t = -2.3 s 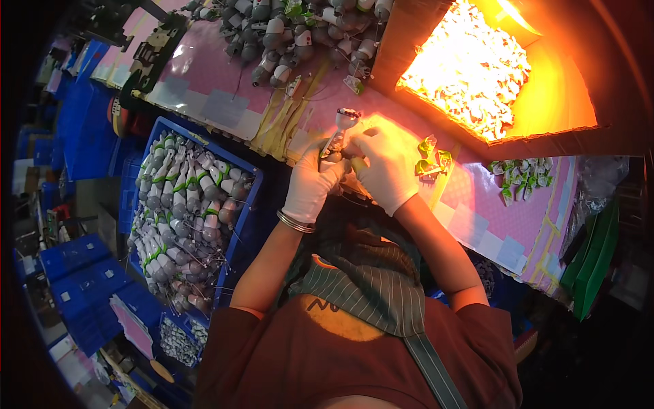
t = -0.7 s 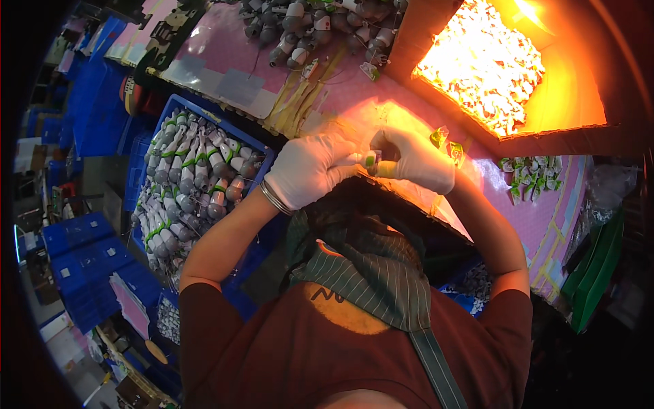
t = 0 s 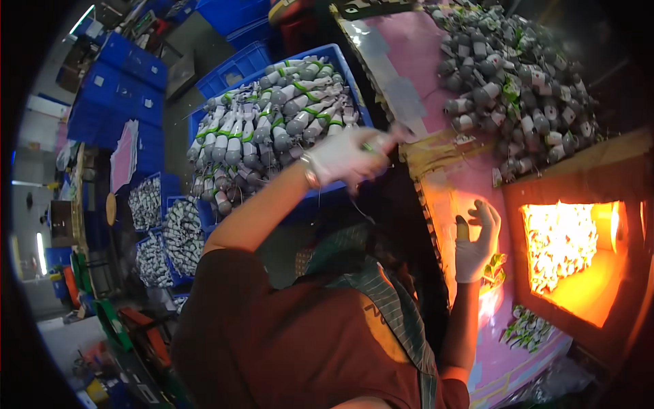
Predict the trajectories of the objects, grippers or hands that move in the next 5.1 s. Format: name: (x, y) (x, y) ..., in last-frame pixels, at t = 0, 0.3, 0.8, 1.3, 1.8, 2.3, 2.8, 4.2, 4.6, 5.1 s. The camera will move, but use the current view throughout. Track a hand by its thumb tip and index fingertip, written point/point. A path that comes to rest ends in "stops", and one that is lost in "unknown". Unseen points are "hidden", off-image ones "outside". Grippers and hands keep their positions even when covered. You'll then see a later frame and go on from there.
gray and white toy leg: (376, 145) (260, 63) (261, 75) hidden hidden hidden hidden hidden hidden hidden
gray and white toy leg: (458, 105) (458, 105) (458, 105) (462, 105) (454, 168) (460, 222) (462, 223) (456, 216) (462, 217) (467, 219)
green and white toy armor piece: (369, 147) (253, 63) hidden hidden hidden hidden hidden hidden hidden hidden
left hand: (384, 156)/(381, 150) (267, 68)/(263, 58) (261, 81)/(261, 76) (358, 76)/(361, 68) (460, 168)/(458, 169) (459, 226)/(458, 213) (452, 226)/(456, 207) (448, 226)/(449, 210) (452, 227)/(459, 209) (461, 229)/(463, 219)
right hand: (462, 218)/(477, 204) (470, 224)/(482, 208) (468, 208)/(474, 196) (445, 120)/(449, 118) (462, 200)/(466, 191) (474, 222)/(465, 223) (473, 224)/(467, 217) (466, 220)/(467, 220) (461, 220)/(469, 210) (546, 214)/(546, 220)

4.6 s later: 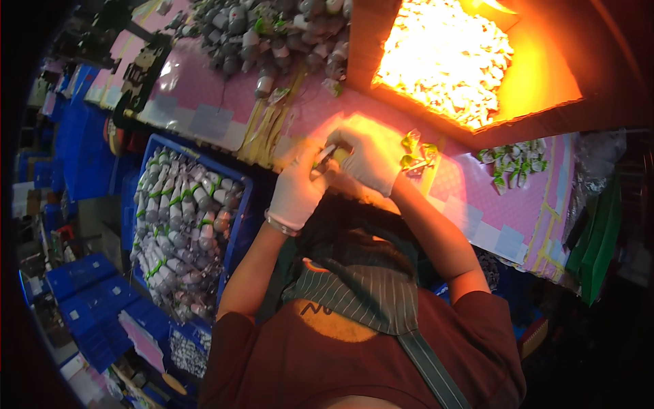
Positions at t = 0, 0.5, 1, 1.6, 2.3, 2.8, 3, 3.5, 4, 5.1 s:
gray and white toy leg: (325, 158) (327, 158) (329, 160) (344, 161) (342, 154) (325, 149) (325, 144) (316, 145) (328, 151) (293, 209)
small white toy foot: hidden hidden hidden (370, 134) (362, 129) (339, 120) (339, 114) (327, 110) (349, 121) (324, 177)
green and white toy armor piece: hidden hidden hidden hidden hidden (381, 140) (352, 142) (343, 141) (331, 157) hidden
left hand: (335, 170)/(326, 151) (339, 165)/(337, 154) (341, 165)/(340, 159) (357, 170)/(353, 155) (354, 168)/(348, 151) (342, 154)/(337, 147) (341, 155)/(336, 143) (335, 162)/(327, 139) (336, 172)/(332, 139) (310, 194)/(318, 204)
right hand: (336, 157)/(333, 143) (421, 61)/(428, 64) (421, 48)/(427, 47) (364, 144)/(361, 131) (370, 139)/(371, 129) (375, 143)/(376, 132) (347, 156)/(347, 139) (339, 151)/(340, 134) (334, 157)/(331, 136) (333, 180)/(326, 171)

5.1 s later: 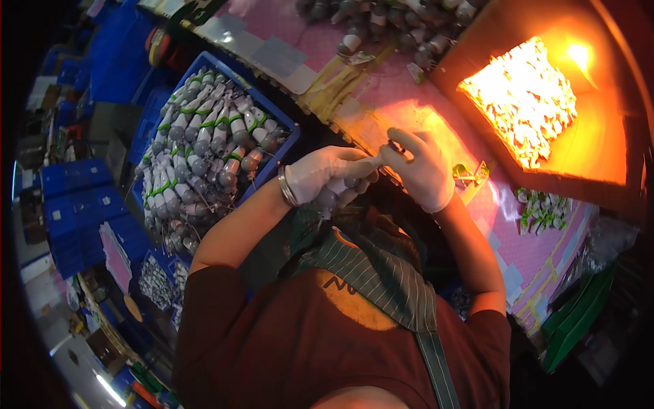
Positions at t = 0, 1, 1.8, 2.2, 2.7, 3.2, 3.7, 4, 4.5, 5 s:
gray and white toy leg: (353, 172) (166, 132) hidden hidden hidden hidden hidden hidden hidden hidden
gray and white toy leg: (349, 44) (349, 44) (364, 52) (382, 117) (377, 133) (381, 144) (384, 140) (387, 139) (396, 142) (396, 138)
left hand: (374, 164)/(374, 177) (168, 129)/(164, 123) (362, 48)/(364, 46) (386, 130)/(390, 110) (384, 141)/(379, 120) (390, 158)/(389, 138) (384, 146)/(397, 125) (394, 157)/(391, 139) (396, 159)/(397, 140) (408, 153)/(407, 139)
right hand: (393, 160)/(390, 148) (398, 145)/(397, 122) (405, 160)/(407, 146) (412, 123)/(400, 120) (409, 133)/(403, 132) (405, 138)/(401, 134) (403, 139)/(392, 141) (408, 136)/(408, 132) (410, 142)/(410, 130) (510, 64)/(515, 66)

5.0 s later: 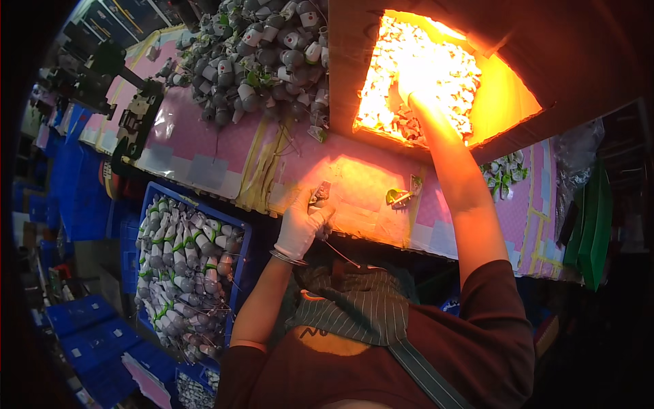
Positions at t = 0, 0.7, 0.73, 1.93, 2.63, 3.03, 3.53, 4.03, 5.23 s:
gray and white toy leg: (318, 199) (320, 198) (321, 199) (336, 193) (339, 179) (308, 189) (292, 196) (312, 202) (264, 242)
small white toy foot: hidden (377, 139) (370, 149) (353, 164) (345, 148) (307, 153) (292, 159) (327, 167) (279, 213)
green and white toy armor piece: hidden hidden hidden hidden hidden hidden (320, 187) (311, 209) (263, 244)
left hand: (334, 206)/(329, 194) (333, 204)/(329, 197) (333, 205)/(330, 198) (345, 206)/(335, 185) (355, 188)/(346, 176) (325, 194)/(313, 187) (307, 206)/(297, 189) (325, 217)/(318, 192) (269, 241)/(275, 239)
right hand: (393, 67)/(399, 65) (380, 137)/(375, 119) (374, 154)/(367, 132) (353, 185)/(353, 186) (373, 182)/(368, 167) (331, 202)/(326, 187) (320, 196)/(315, 179) (316, 200)/(316, 187) (305, 203)/(287, 192)

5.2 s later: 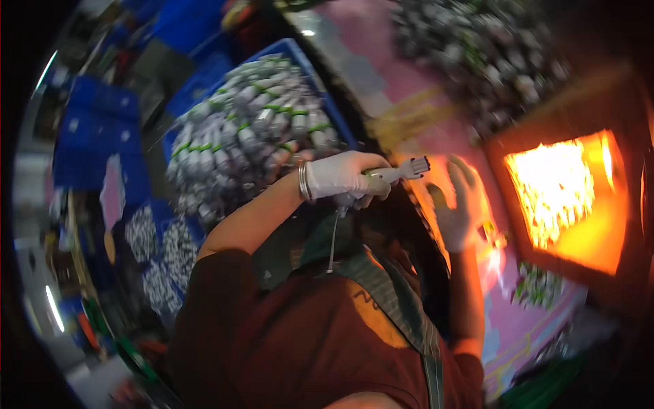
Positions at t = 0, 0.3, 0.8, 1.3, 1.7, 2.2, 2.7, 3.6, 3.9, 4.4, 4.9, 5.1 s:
gray and white toy leg: (378, 177) (158, 122) (170, 147) (161, 138) (154, 129) (193, 113) hidden hidden hidden hidden hidden hidden
small white toy foot: (414, 168) (163, 98) (160, 104) (158, 109) (157, 112) hidden hidden hidden hidden hidden hidden hidden
green and white toy armor piece: (375, 177) (158, 126) (156, 129) (154, 131) (153, 132) hidden hidden hidden hidden hidden hidden hidden
left hand: (388, 181)/(385, 183) (169, 124)/(163, 117) (173, 144)/(171, 146) (171, 147)/(166, 151) (160, 129)/(153, 127) (194, 108)/(195, 106) (373, 45)/(373, 38) (447, 188)/(446, 187) (439, 200)/(440, 172) (430, 196)/(442, 179) (425, 195)/(445, 181) (425, 194)/(447, 182)
right hand: (432, 179)/(434, 159) (448, 186)/(463, 165) (441, 191)/(445, 172) (437, 197)/(442, 183) (450, 200)/(452, 187) (443, 197)/(444, 186) (439, 202)/(443, 192) (458, 182)/(449, 179) (452, 192)/(446, 185) (448, 195)/(435, 196) (451, 191)/(437, 193) (451, 190)/(437, 192)

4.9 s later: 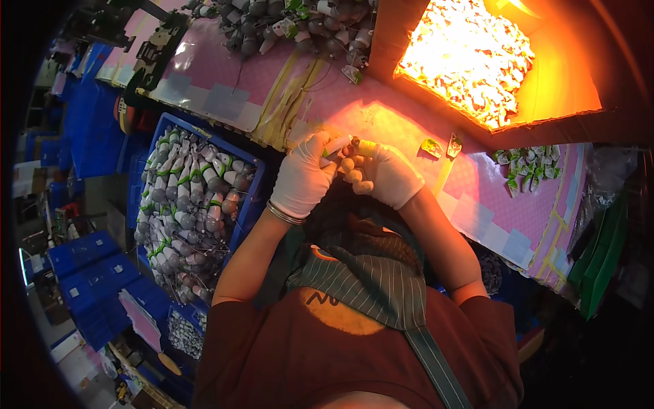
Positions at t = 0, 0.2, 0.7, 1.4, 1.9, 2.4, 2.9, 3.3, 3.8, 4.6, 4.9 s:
gray and white toy leg: (335, 149) (335, 148) (337, 152) (346, 150) (345, 149) (350, 147) (353, 149) (363, 152) (361, 137) (341, 134) (332, 123)
small white toy foot: hidden hidden hidden hidden hidden (393, 115) (376, 129) (381, 135) (378, 113) (354, 99) (341, 93)
green and white toy armor piece: (431, 148) (431, 148) (431, 148) (431, 148) (431, 148) hidden hidden hidden (427, 145) (377, 140) (365, 138)
left hand: (336, 161)/(342, 137) (335, 161)/(342, 137) (336, 158)/(344, 142) (355, 168)/(350, 143) (358, 159)/(355, 140) (361, 156)/(361, 146) (364, 161)/(363, 146) (370, 161)/(368, 141) (371, 154)/(362, 132) (362, 135)/(360, 122) (351, 135)/(345, 125)
right hand: (357, 140)/(345, 152) (356, 140)/(343, 151) (354, 150)/(344, 158) (358, 146)/(355, 136) (472, 42)/(479, 36) (401, 115)/(391, 96) (373, 138)/(368, 110) (372, 139)/(369, 111) (420, 146)/(423, 126) (380, 143)/(374, 127) (366, 143)/(361, 129)

